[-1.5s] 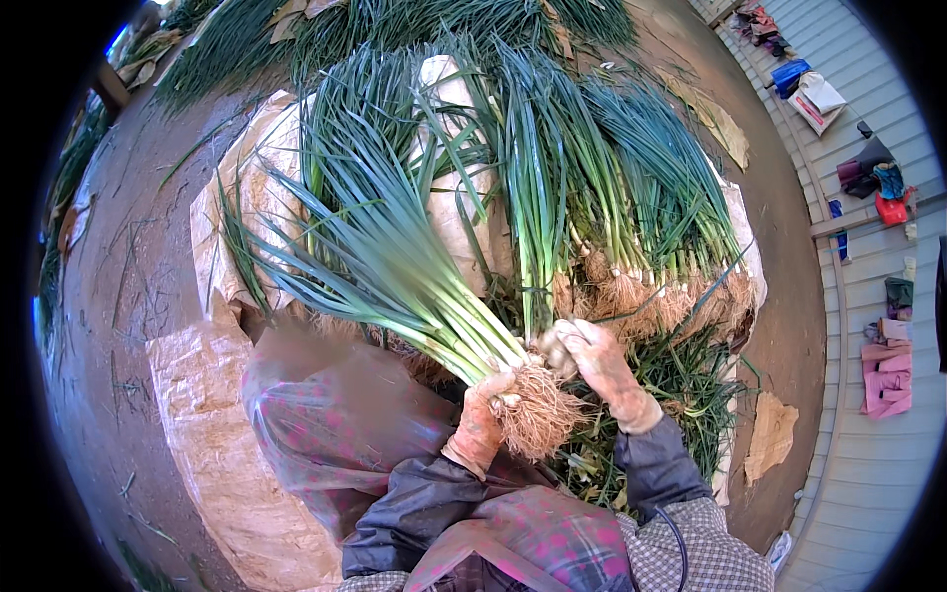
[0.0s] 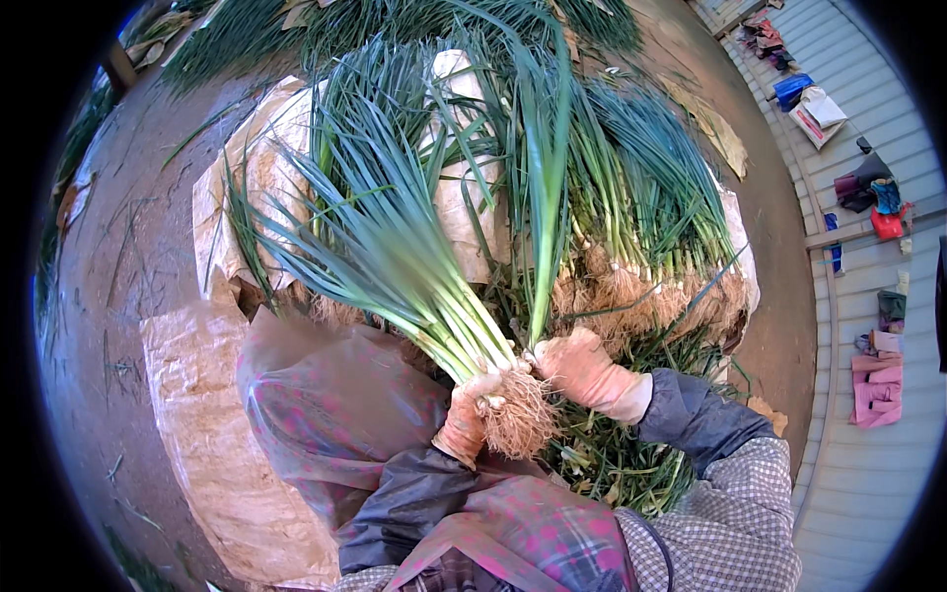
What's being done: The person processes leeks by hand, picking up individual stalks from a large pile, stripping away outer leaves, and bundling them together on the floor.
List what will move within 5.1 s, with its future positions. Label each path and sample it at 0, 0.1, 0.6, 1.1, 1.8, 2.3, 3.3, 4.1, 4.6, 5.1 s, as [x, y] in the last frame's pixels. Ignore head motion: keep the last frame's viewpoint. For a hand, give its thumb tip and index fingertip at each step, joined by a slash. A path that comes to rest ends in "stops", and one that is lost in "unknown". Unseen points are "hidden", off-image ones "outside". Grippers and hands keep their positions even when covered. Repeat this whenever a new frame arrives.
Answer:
large bunch of peeled leeks: [419, 289] [421, 286] [425, 275] [425, 281] [420, 289] [434, 289] [427, 285] [431, 281] [424, 285] [405, 270]
few leeks with roots: [549, 222] [569, 231] [565, 241] [553, 249] [548, 232] [538, 255] [546, 266] [583, 276] [647, 390] [610, 348]
left hand: [493, 379]/[511, 354] [495, 380]/[512, 357] [481, 370]/[500, 332] [489, 378]/[509, 347] [508, 394]/[515, 373] [513, 384]/[522, 370] [487, 373]/[505, 363] [485, 365]/[503, 346] [476, 370]/[506, 354] [498, 359]/[514, 347]
right hand: [546, 362]/[551, 359] [547, 370]/[552, 367] [621, 433]/[622, 435] [520, 360]/[529, 359] [537, 323]/[530, 327] [555, 301]/[548, 299] [536, 401]/[542, 392] [545, 368]/[544, 353] [564, 461]/[565, 455] [553, 324]/[538, 316]

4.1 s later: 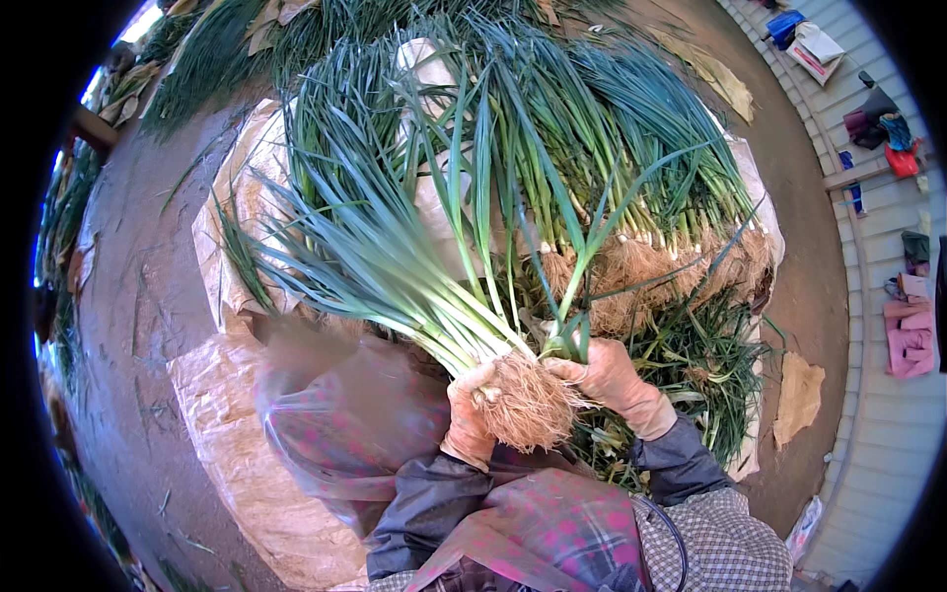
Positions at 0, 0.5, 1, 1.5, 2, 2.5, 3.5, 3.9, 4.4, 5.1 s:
large bunch of peeled leeks: [422, 289] [414, 294] [399, 277] [380, 284] [404, 293] [402, 285] [417, 277] [424, 281] stops
few leeks with roots: [584, 259] [664, 379] [617, 340] [557, 291] [487, 239] hidden hidden hidden hidden hidden
left hand: [487, 369]/[507, 345] [478, 375]/[510, 353] [504, 357]/[520, 343] [505, 359]/[515, 345] [484, 390]/[541, 343] [456, 399]/[514, 346] [498, 376]/[520, 348] [496, 376]/[522, 349] [510, 377]/[530, 355] [502, 374]/[518, 351]
right hand: [555, 361]/[553, 345] [581, 459]/[582, 452] [561, 313]/[546, 304] [516, 236]/[505, 239] [523, 245]/[534, 243] [644, 462]/[658, 450] [550, 293]/[556, 288] [560, 300]/[529, 304] [553, 274]/[536, 281] [518, 274]/[513, 289]

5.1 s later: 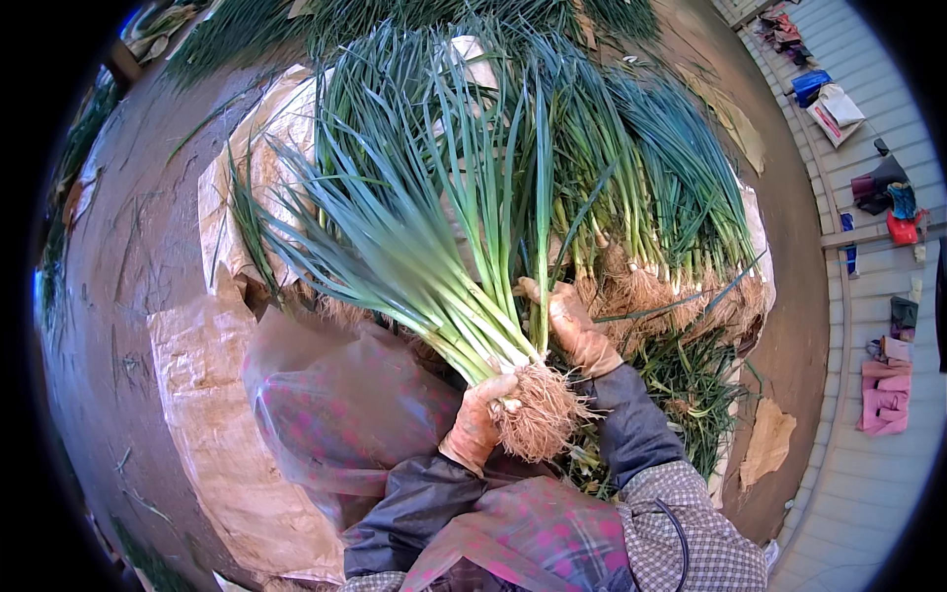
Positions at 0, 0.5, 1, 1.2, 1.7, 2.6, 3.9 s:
pair of leeks with roots: [542, 237] [543, 252] [540, 255] [550, 268] [523, 239] hidden hidden
pair of leeks with roots: hidden hidden hidden hidden hidden [570, 183] [541, 256]
left hand: [508, 380]/[524, 360] [499, 379]/[517, 357] [470, 389]/[506, 358] [485, 392]/[524, 363] [514, 389]/[524, 377] [501, 394]/[534, 351] [515, 390]/[539, 359]
right hand: [531, 285]/[521, 299] [562, 325]/[543, 323] [618, 403]/[602, 414] [613, 460]/[628, 444] [537, 337]/[536, 328] [559, 270]/[578, 268] [589, 350]/[602, 335]

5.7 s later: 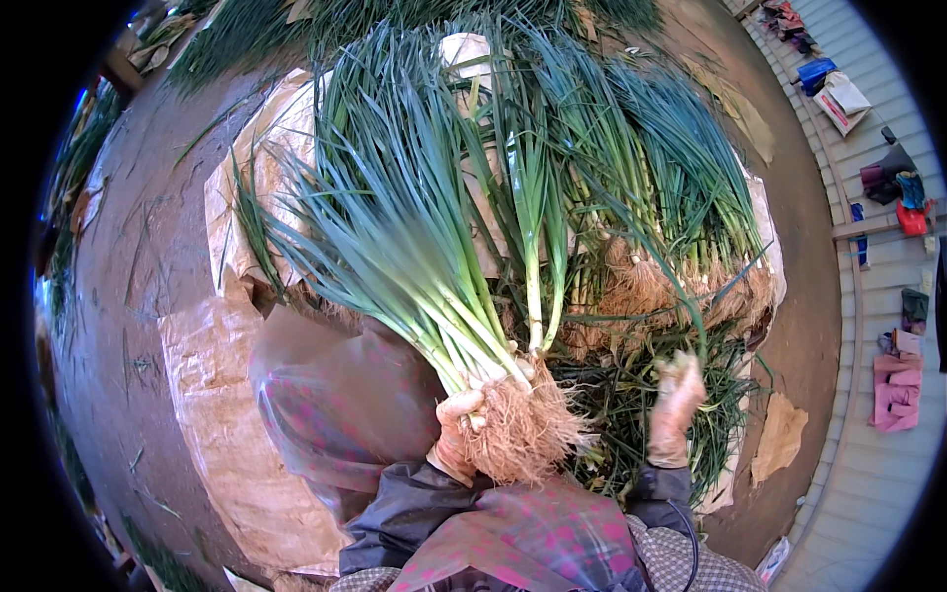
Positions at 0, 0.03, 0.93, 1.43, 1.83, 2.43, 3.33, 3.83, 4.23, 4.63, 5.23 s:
large bunch of peeled leeks: [426, 289] [423, 291] [446, 293] [450, 279] [461, 277] [425, 275] [430, 285] stops
pair of leeks with roots: [542, 237] [539, 236] [553, 235] [596, 234] hidden hidden hidden hidden hidden hidden hidden
pair of slender leeks: hidden hidden hidden hidden [591, 168] [578, 154] [550, 228] [557, 244] [553, 253] stops
left hand: [480, 397]/[513, 349] [480, 397]/[513, 350] [534, 420]/[550, 399] [524, 389]/[539, 381] [514, 404]/[534, 396] [494, 390]/[538, 362] [496, 390]/[531, 364] [496, 384]/[531, 364] [490, 389]/[529, 374] [472, 385]/[519, 362] [479, 386]/[522, 373]
right hand: [682, 359]/[678, 349] [694, 368]/[685, 360] [556, 331]/[544, 331] [601, 338]/[578, 348] [543, 361]/[532, 348] [622, 236]/[627, 243] [545, 305]/[551, 306] [585, 339]/[568, 323] [558, 336]/[549, 337] [552, 318]/[520, 320] [558, 363]/[553, 352]

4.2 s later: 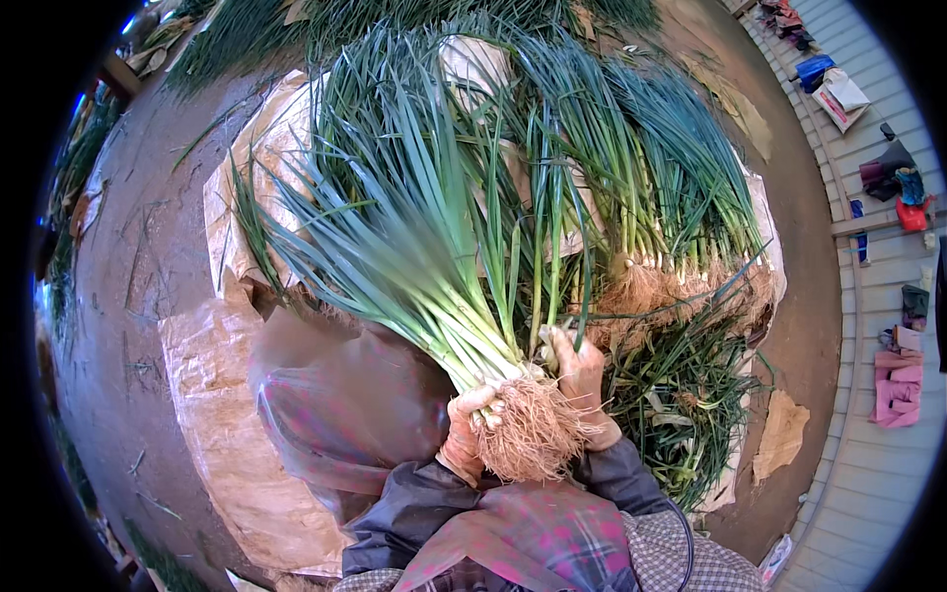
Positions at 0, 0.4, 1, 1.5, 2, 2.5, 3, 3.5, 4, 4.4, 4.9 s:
pair of slender leeks: [547, 252] [543, 248] [542, 250] [535, 244] [517, 233] [528, 243] [538, 231] [536, 261] [516, 239] hidden hidden
left hand: [487, 390]/[526, 374] [468, 387]/[516, 362] [476, 387]/[519, 373] [483, 390]/[517, 382] [483, 395]/[517, 378] [476, 390]/[518, 375] [486, 390]/[516, 374] [480, 392]/[519, 372] [503, 394]/[520, 389] [491, 399]/[527, 382] [476, 392]/[528, 352]
right hand: [555, 335]/[546, 336] [548, 317]/[516, 319] [555, 362]/[550, 351] [541, 343]/[560, 332] [521, 363]/[538, 347] [683, 366]/[675, 373] [497, 315]/[501, 307] [592, 372]/[588, 358] [542, 352]/[530, 346] [589, 325]/[573, 328] [563, 392]/[544, 386]

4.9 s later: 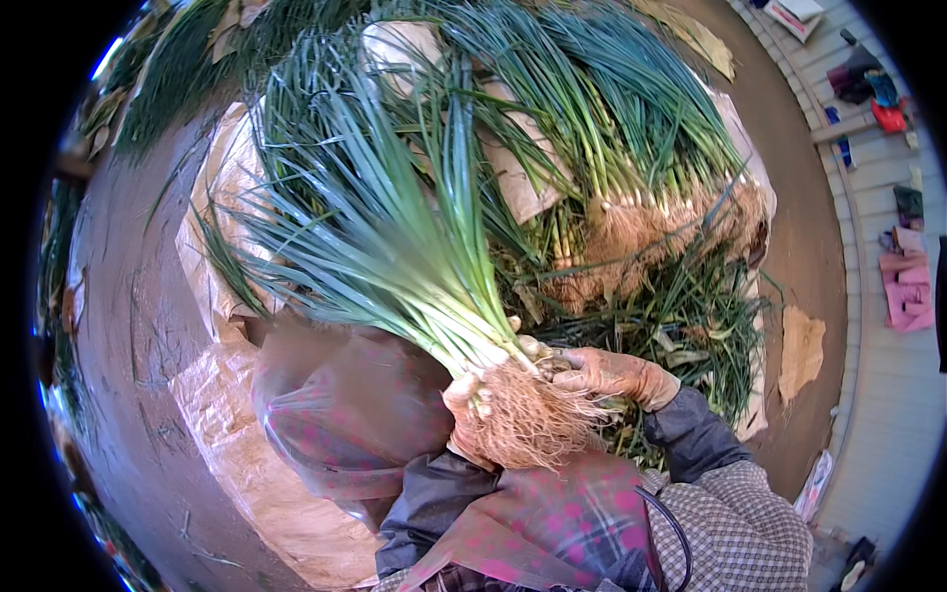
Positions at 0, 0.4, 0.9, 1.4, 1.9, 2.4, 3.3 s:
large bunch of peeled leeks: [422, 274] [396, 278] [349, 270] [357, 267] [389, 266] [386, 256] [391, 273]
loose green leek leaves: [511, 155] [511, 155] [505, 143] [632, 146] hidden hidden hidden
pair of leeks with roots: hidden hidden hidden hidden [566, 123] [563, 150] [544, 200]
left hand: [471, 374]/[518, 320] [429, 416]/[485, 343] [381, 441]/[430, 364] [414, 395]/[457, 338] [432, 385]/[477, 336] [455, 370]/[500, 323] [464, 363]/[505, 335]
right hand: [564, 354]/[545, 350] [623, 376]/[613, 361] [473, 231]/[516, 178] [629, 193]/[621, 188] [616, 255]/[636, 240] [589, 268]/[596, 261] [555, 288]/[526, 285]

